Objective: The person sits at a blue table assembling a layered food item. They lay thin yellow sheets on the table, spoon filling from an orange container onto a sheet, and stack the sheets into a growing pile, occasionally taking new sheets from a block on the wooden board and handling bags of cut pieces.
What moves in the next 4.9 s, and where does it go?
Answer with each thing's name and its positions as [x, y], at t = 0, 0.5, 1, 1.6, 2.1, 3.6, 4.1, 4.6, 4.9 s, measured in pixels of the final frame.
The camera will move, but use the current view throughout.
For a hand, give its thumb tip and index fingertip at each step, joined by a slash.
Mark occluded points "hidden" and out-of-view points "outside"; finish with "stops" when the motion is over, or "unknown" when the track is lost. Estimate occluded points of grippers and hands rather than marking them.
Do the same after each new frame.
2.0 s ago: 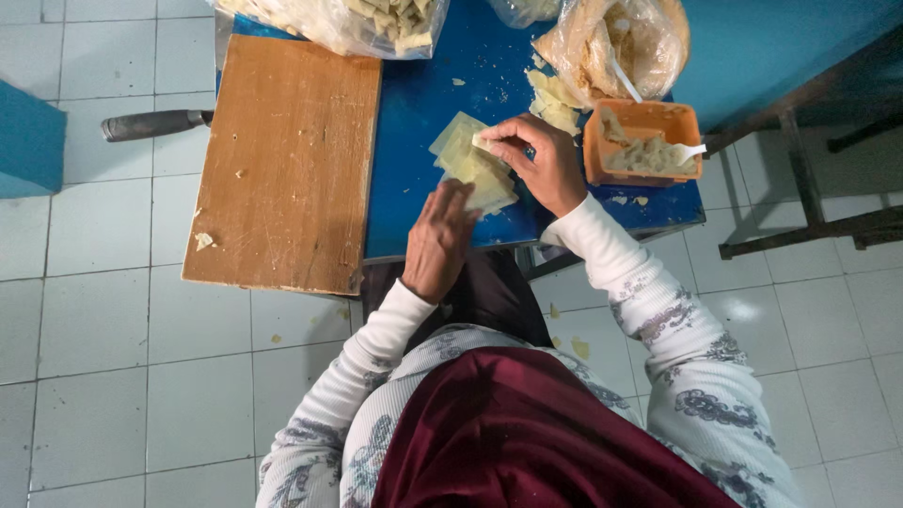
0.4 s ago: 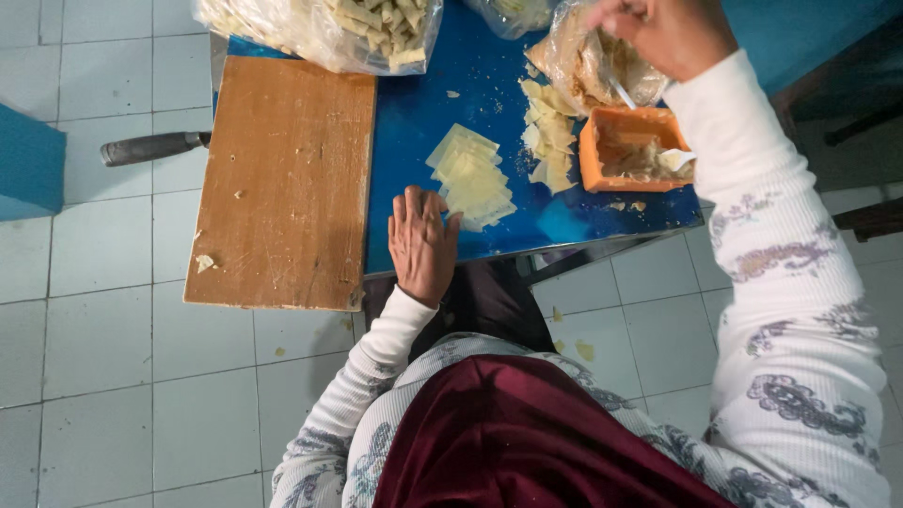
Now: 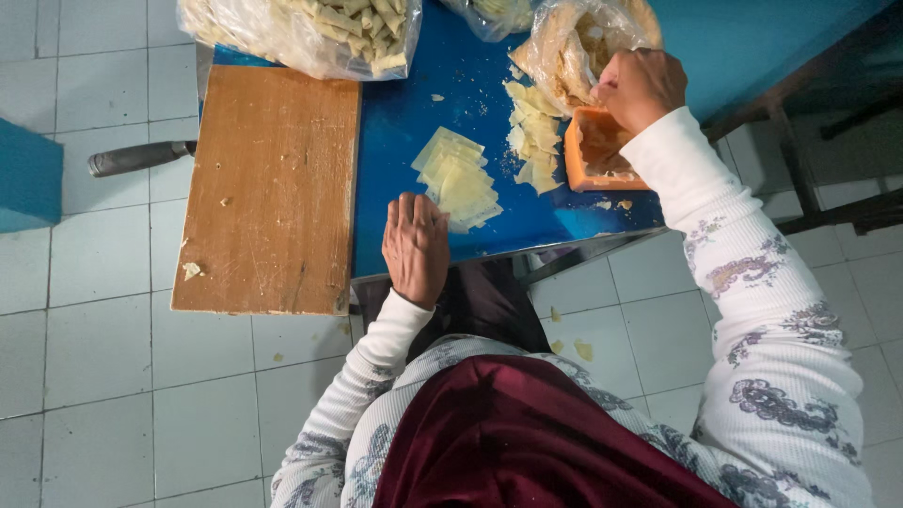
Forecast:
white plastic spoon: [602, 87] [601, 90] [604, 88] [484, 198] [484, 197] [594, 75] stops
left hand: [444, 218]/[433, 220] [444, 217]/[437, 214] [438, 214]/[432, 201] [445, 211]/[431, 183] [446, 208]/[433, 182] [453, 219]/[448, 197] [454, 220]/[460, 207] [453, 199]/[456, 197] [455, 209]/[461, 199]
right hand: [600, 85]/[608, 86] [619, 90]/[618, 90] [625, 100]/[624, 89] [519, 195]/[510, 190] [517, 190]/[508, 189] [526, 194]/[522, 188] [476, 218]/[475, 199] [477, 196]/[476, 185] [477, 208]/[473, 197]

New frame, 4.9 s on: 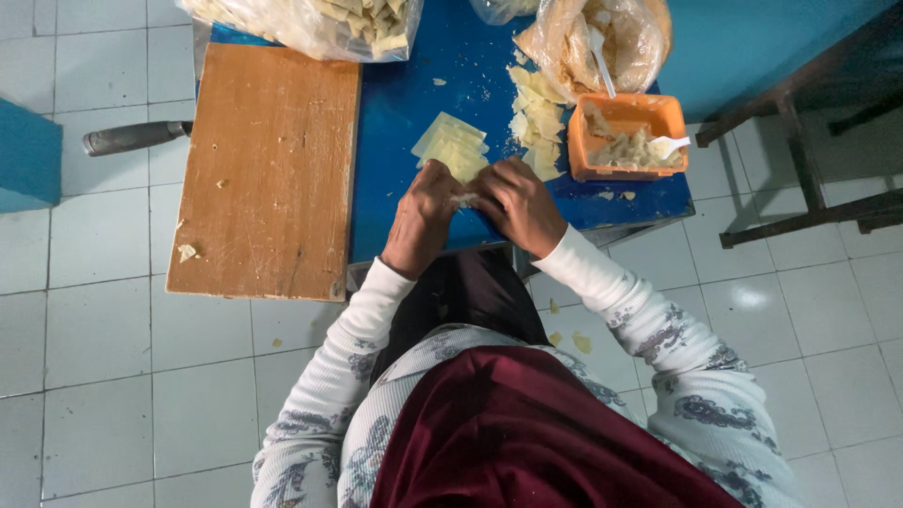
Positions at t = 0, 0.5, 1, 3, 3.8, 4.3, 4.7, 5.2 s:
white plastic spoon: [601, 62] [601, 62] [601, 62] [601, 62] [618, 43] [646, 62] [636, 73] [629, 67]
left hand: [456, 197]/[462, 187] [461, 191]/[468, 184] [458, 190]/[454, 184] [474, 229]/[476, 193] [469, 228]/[471, 193] [467, 227]/[470, 193] [467, 227]/[469, 193] [442, 207]/[424, 193]
right hand: [478, 197]/[474, 185] [475, 194]/[473, 184] [475, 188]/[474, 176] outside [648, 63]/[640, 47] [681, 67]/[674, 63] [662, 75]/[651, 80] [652, 70]/[650, 65]

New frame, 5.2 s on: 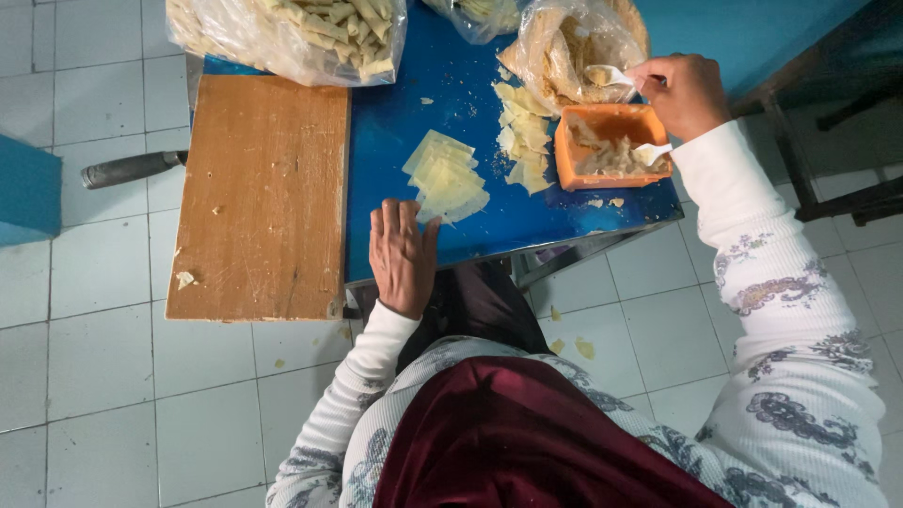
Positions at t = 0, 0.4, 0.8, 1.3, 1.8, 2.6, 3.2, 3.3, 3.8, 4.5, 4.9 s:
white plastic spoon: [612, 76] [515, 135] [466, 187] [474, 193] [592, 53] [589, 83] stops
left hand: [436, 221]/[417, 209] [433, 218]/[421, 215] [432, 213]/[429, 213] [438, 209]/[432, 191] [440, 213]/[431, 192] [461, 225]/[447, 190] [463, 227]/[449, 195] [459, 222]/[450, 196] [444, 196]/[444, 194] [447, 188]/[443, 187] [446, 200]/[444, 183]
right hand: [635, 79]/[633, 73] [547, 136]/[538, 128] [501, 188]/[482, 182] [518, 194]/[498, 189] [610, 46]/[608, 41] [487, 197]/[486, 183] [477, 207]/[471, 194] [475, 196]/[472, 187] [469, 197]/[462, 188] [462, 199]/[461, 183] [476, 192]/[462, 179]

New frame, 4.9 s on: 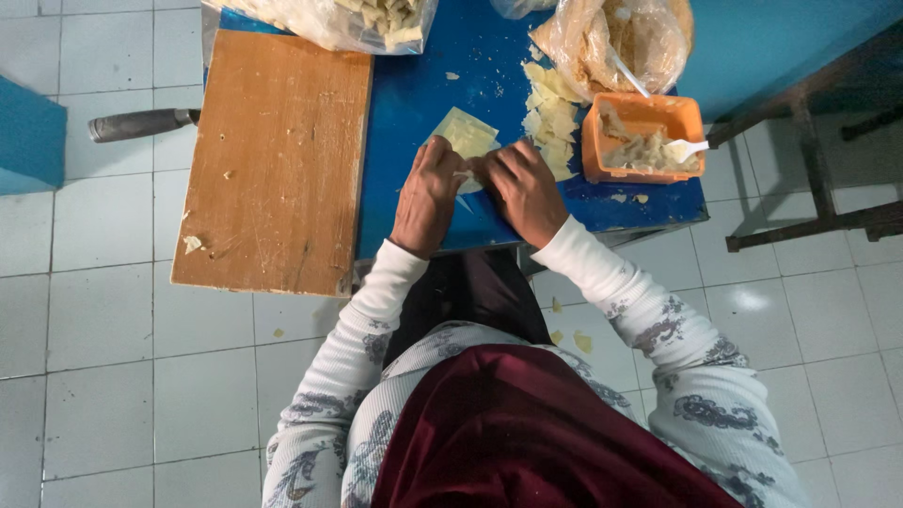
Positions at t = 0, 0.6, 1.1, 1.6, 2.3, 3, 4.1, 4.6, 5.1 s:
white plastic spoon: [625, 71] [625, 71] [625, 71] [625, 71] [625, 62] [625, 60] [492, 162] [510, 154] [631, 62]
thin yellow pastry wrapper: [468, 174] [461, 149] [460, 46] hidden hidden hidden hidden hidden hidden
left hand: [460, 182]/[460, 165] [467, 208]/[469, 174] [477, 211]/[478, 177] [477, 211]/[485, 180] [467, 210]/[477, 181] [463, 206]/[471, 180] [445, 174]/[438, 177] [453, 174]/[446, 153] [465, 185]/[457, 157]
right hand: [492, 176]/[479, 162] [491, 154]/[460, 121] [462, 39]/outside unknown

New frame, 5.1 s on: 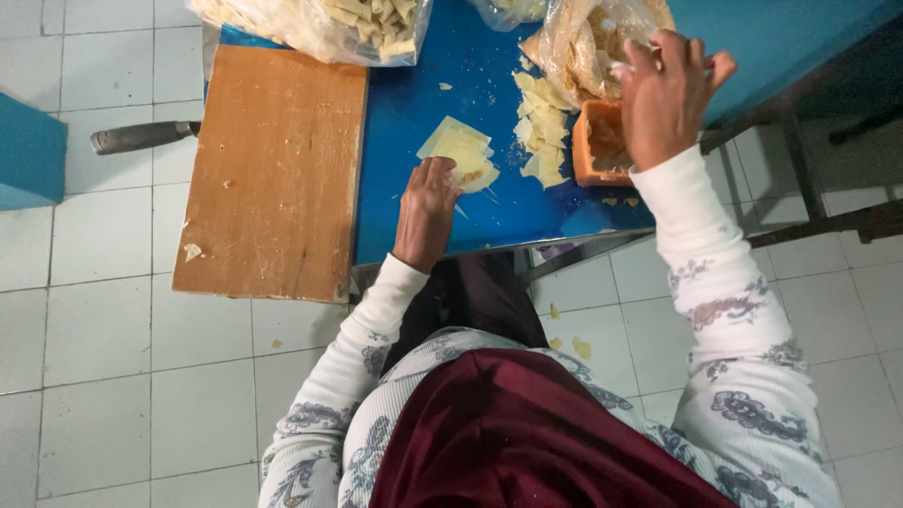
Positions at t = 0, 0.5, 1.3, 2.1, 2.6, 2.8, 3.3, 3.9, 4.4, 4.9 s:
thin yellow pastry wrapper: [470, 172] [470, 168] [468, 176] [468, 177] [466, 174] [466, 172] [465, 169] [452, 147] [474, 100] hidden
left hand: [461, 192]/[452, 164] [453, 180]/[453, 163] [463, 192]/[460, 176] [454, 176]/[457, 170] [456, 178]/[460, 171] [459, 172]/[454, 170] [459, 173]/[454, 166] [445, 200]/[454, 173] [443, 197]/[455, 172] [440, 159]/[424, 149]
right hand: [624, 81]/[627, 67] [492, 212]/[480, 195] [481, 180]/[481, 172] [478, 177]/[473, 167] [472, 171]/[471, 160] [471, 171]/[474, 155] [480, 170]/[474, 156] [478, 148]/[452, 119] [472, 96]/[463, 57] unknown

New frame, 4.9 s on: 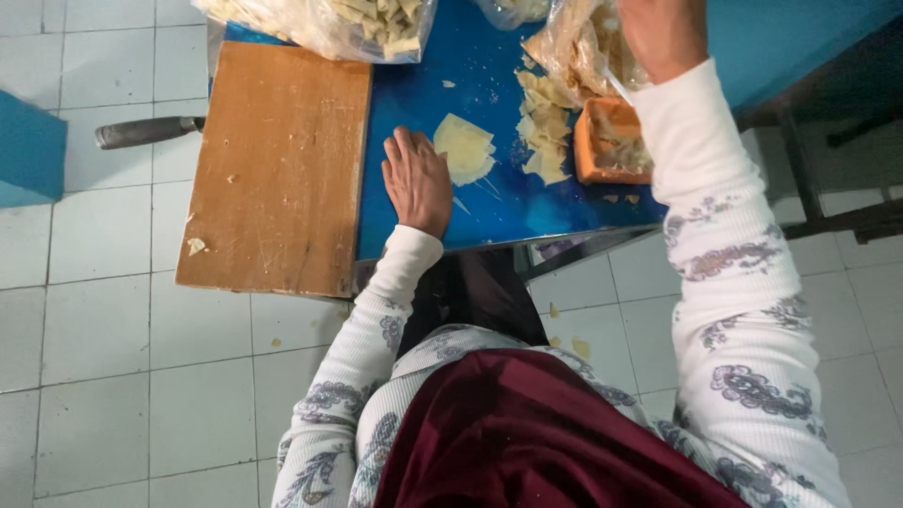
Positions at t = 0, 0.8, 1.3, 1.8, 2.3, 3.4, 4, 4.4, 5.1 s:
white plastic spoon: [615, 83] [615, 75] [619, 72] [517, 145] [466, 205] [615, 75] stops
thin yellow pastry wrapper: [466, 152] [500, 148] [453, 196] [450, 195] [450, 198] [456, 199] [456, 201] stops
stack of yellow pastry wrappers: [463, 148] [504, 143] [456, 191] [449, 181] stops
left hand: [441, 157]/[425, 147] [478, 140]/[466, 139] [428, 190]/[417, 188] [430, 215]/[413, 191] [425, 211]/[420, 199] [435, 207]/[437, 195] [459, 230]/[442, 195] [460, 234]/[448, 203] [444, 203]/[444, 201]

